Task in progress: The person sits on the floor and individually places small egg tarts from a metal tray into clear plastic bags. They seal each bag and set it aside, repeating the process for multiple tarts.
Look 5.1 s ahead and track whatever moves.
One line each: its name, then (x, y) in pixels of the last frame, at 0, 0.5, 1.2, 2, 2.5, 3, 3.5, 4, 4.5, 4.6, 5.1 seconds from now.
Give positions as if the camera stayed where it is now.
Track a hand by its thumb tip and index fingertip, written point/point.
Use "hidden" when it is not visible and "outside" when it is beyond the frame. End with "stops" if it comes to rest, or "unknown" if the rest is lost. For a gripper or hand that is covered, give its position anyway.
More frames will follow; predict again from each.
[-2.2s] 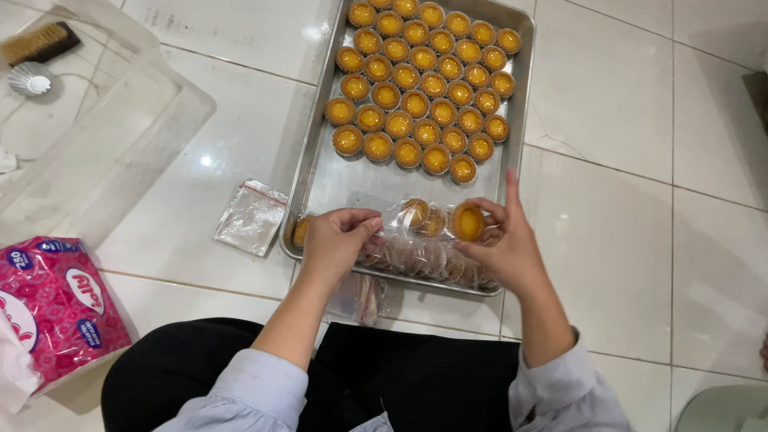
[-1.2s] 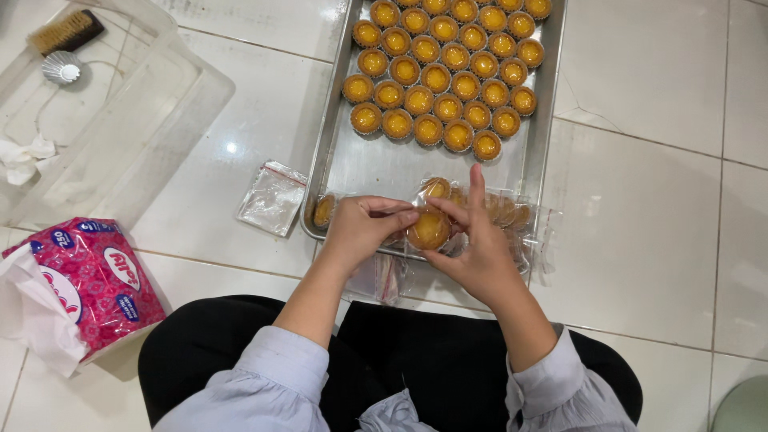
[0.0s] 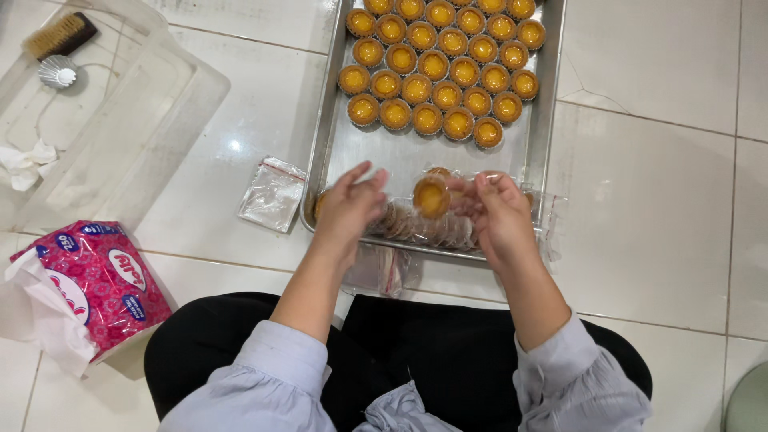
small golden egg tart: (431, 196) (418, 185) stops
small golden egg tart: (488, 133) (488, 133) (488, 133) (484, 135) (497, 151) (429, 228) (420, 202) (414, 179) (397, 176) stops
small clear plastic bag: (446, 196) (431, 185) stops
small clear plastic bag: hidden hidden (359, 266) (399, 219) (401, 209) (424, 220) (428, 204) (429, 179) (409, 177) stops
left hand: (388, 173)/(369, 164) (340, 168)/(337, 159) (334, 167)/(335, 157) (377, 204)/(376, 195) (378, 192)/(379, 180) (405, 195)/(402, 185) (424, 211)/(415, 181) (336, 169)/(325, 158) (338, 170)/(334, 155) stops
right hand: (482, 174)/(477, 178) (453, 185)/(468, 166) (378, 280)/(378, 276) (476, 145)/(505, 113) (488, 176)/(526, 100) (421, 257)/(493, 159) (447, 215)/(453, 191) (458, 160)/(454, 164) (424, 193)/(433, 174) (392, 254)/(396, 244) (400, 272)/(402, 269)

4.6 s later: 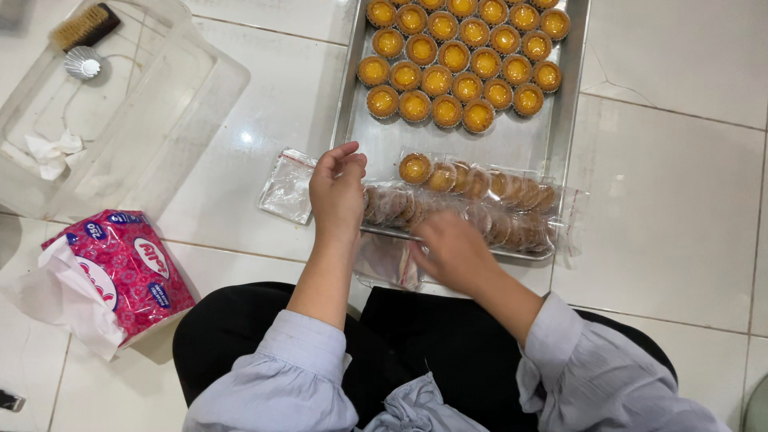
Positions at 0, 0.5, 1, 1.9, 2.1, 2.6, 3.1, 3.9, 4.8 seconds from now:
small golden egg tart: (478, 115) (478, 115) (478, 115) (477, 113) (477, 109) (501, 195) (484, 199) (512, 188) (480, 213)
small clear plastic bag: hidden (384, 260) (389, 261) (421, 211) (423, 213) (445, 205) (458, 216) (460, 214) (464, 207)
left hand: (360, 162)/(356, 146) (360, 162)/(357, 146) (364, 161)/(361, 148) (397, 199)/(397, 190) (400, 205)/(397, 199) (425, 189)/(421, 177) (441, 220)/(438, 207) (440, 202)/(441, 190) (436, 200)/(431, 195)
right hand: (411, 246)/(416, 236) (417, 264)/(418, 261) (415, 275)/(420, 274) (465, 133)/(511, 87) (465, 131)/(511, 75) (493, 228)/(544, 162) (463, 229)/(526, 151) (484, 214)/(562, 141) (470, 242)/(530, 149)

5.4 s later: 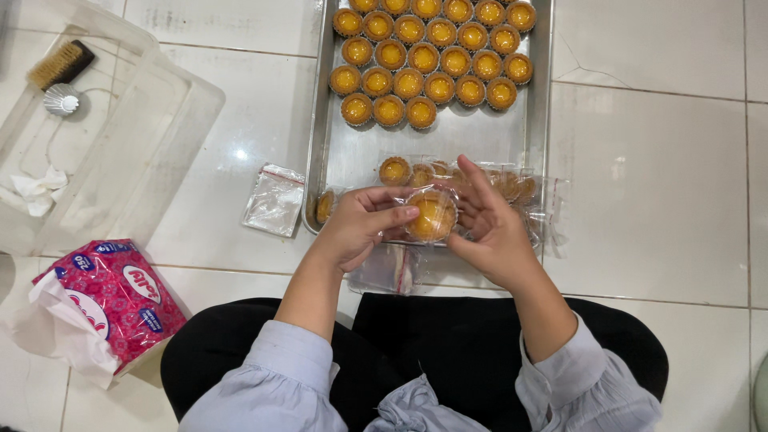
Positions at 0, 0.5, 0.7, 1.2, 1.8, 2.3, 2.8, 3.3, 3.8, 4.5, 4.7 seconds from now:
small golden egg tart: (430, 215) (426, 213) (413, 208) (382, 175) (391, 182) (399, 188) (404, 183) stops
small clear plastic bag: (432, 214) (436, 210) (427, 207) (390, 174) (399, 181) (408, 188) (414, 183) stops
small clear plastic bag: hidden hidden hidden hidden hidden hidden (375, 269) (376, 268) (373, 268) (398, 228) (408, 231)
left hand: (419, 212)/(418, 190) (426, 237)/(425, 181) (427, 231)/(412, 171) (326, 170)/(316, 159) (334, 169)/(329, 160) (354, 165)/(352, 153) (311, 199)/(317, 186) (325, 190)/(328, 178) (330, 189)/(334, 179) (411, 233)/(363, 200) (417, 239)/(409, 216)
right hand: (443, 238)/(463, 155) (476, 185)/(464, 186) (466, 190)/(456, 194) (400, 158)/(400, 158) (374, 193)/(373, 187) (406, 184)/(391, 174) (399, 269)/(416, 278) (402, 273)/(408, 268) (403, 266)/(395, 264) (428, 229)/(439, 208) (423, 227)/(436, 202)

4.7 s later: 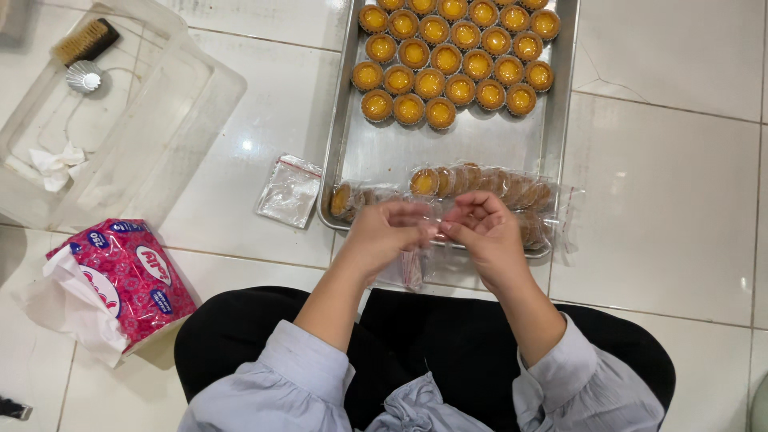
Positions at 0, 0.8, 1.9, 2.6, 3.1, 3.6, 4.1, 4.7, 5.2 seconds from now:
small golden egg tart: (440, 113) (440, 113) (448, 222) (460, 218) (439, 203) (428, 204) (403, 173) (409, 174) (409, 174)
small clear plastic bag: (430, 228) (419, 210) (437, 210) (445, 211) (447, 203) (441, 203) (414, 174) (421, 175) (421, 175)
left hand: (440, 236)/(432, 213) (397, 193)/(392, 182) (420, 200)/(418, 189) (422, 195)/(418, 193) (441, 218)/(433, 182) (455, 236)/(428, 168) (353, 175)/(337, 153) (353, 176)/(342, 154) (354, 174)/(348, 155)
right hand: (444, 225)/(458, 201) (457, 161)/(466, 141) (444, 256)/(513, 157) (459, 245)/(526, 145) (471, 222)/(477, 185) (480, 195)/(474, 197) (420, 165)/(423, 168) (402, 272)/(407, 259) (400, 270)/(407, 265)

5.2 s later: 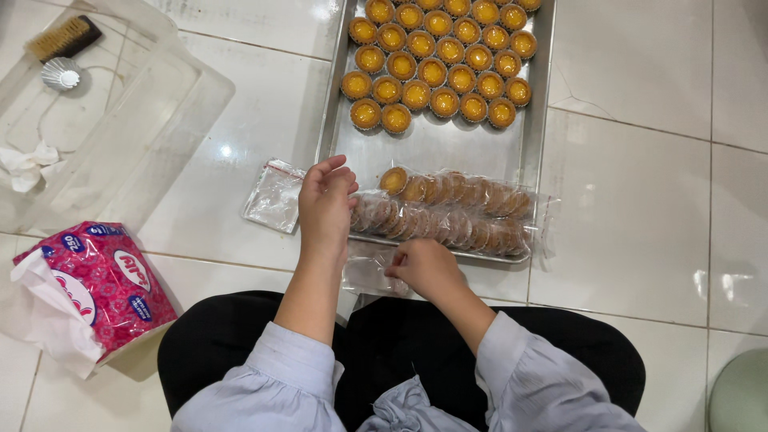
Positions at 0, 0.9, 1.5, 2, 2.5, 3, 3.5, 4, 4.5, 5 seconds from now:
small golden egg tart: (366, 114) (366, 114) (366, 114) (366, 114) (366, 114) (366, 114) (366, 114) (366, 114) (362, 137) (430, 217)
small clear plastic bag: (373, 271) (387, 236) (428, 218) (433, 218) (434, 218) (440, 211) (426, 202) (373, 155) (379, 169) (430, 204)
left hand: (350, 178)/(343, 160) (362, 181)/(359, 164) (421, 213)/(418, 206) (430, 213)/(426, 194) (430, 210)/(426, 198) (434, 203)/(429, 194) (405, 191)/(409, 179) (349, 157)/(349, 146) (363, 164)/(358, 147) (417, 195)/(415, 183)
right hand: (391, 273)/(397, 269) (405, 260)/(406, 260) (437, 209)/(437, 194) (446, 205)/(461, 180) (450, 205)/(464, 182) (453, 204)/(466, 181) (448, 197)/(455, 179) (370, 134)/(382, 76) (364, 154)/(370, 92) (446, 246)/(503, 149)

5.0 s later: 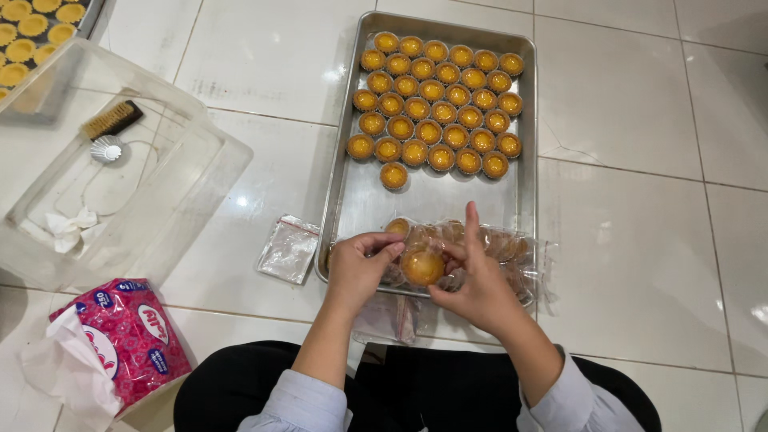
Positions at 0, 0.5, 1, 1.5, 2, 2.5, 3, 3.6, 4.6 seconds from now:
small golden egg tart: (422, 265) (419, 257) (419, 261) (421, 218) (380, 228) (397, 228) (396, 234) stops
small clear plastic bag: (418, 254) (425, 256) (429, 259) (436, 220) (395, 229) (408, 230) stops
small clear plastic bag: hidden hidden hidden hidden (385, 317) (385, 317) (385, 317) (377, 319) (418, 277)
left hand: (405, 246)/(403, 236) (424, 258)/(414, 232) (409, 241)/(418, 236) (338, 205)/(347, 202) (368, 230)/(363, 208) (390, 230)/(396, 200) (388, 237)/(394, 215) (340, 242)/(344, 226) (423, 274)/(417, 260)
right hand: (433, 294)/(478, 205) (434, 255)/(438, 240) (454, 244)/(450, 246) (466, 210)/(464, 211) (423, 207)/(413, 212) (435, 232)/(413, 213) (440, 261)/(442, 256) (395, 324)/(399, 323) (426, 271)/(442, 240)

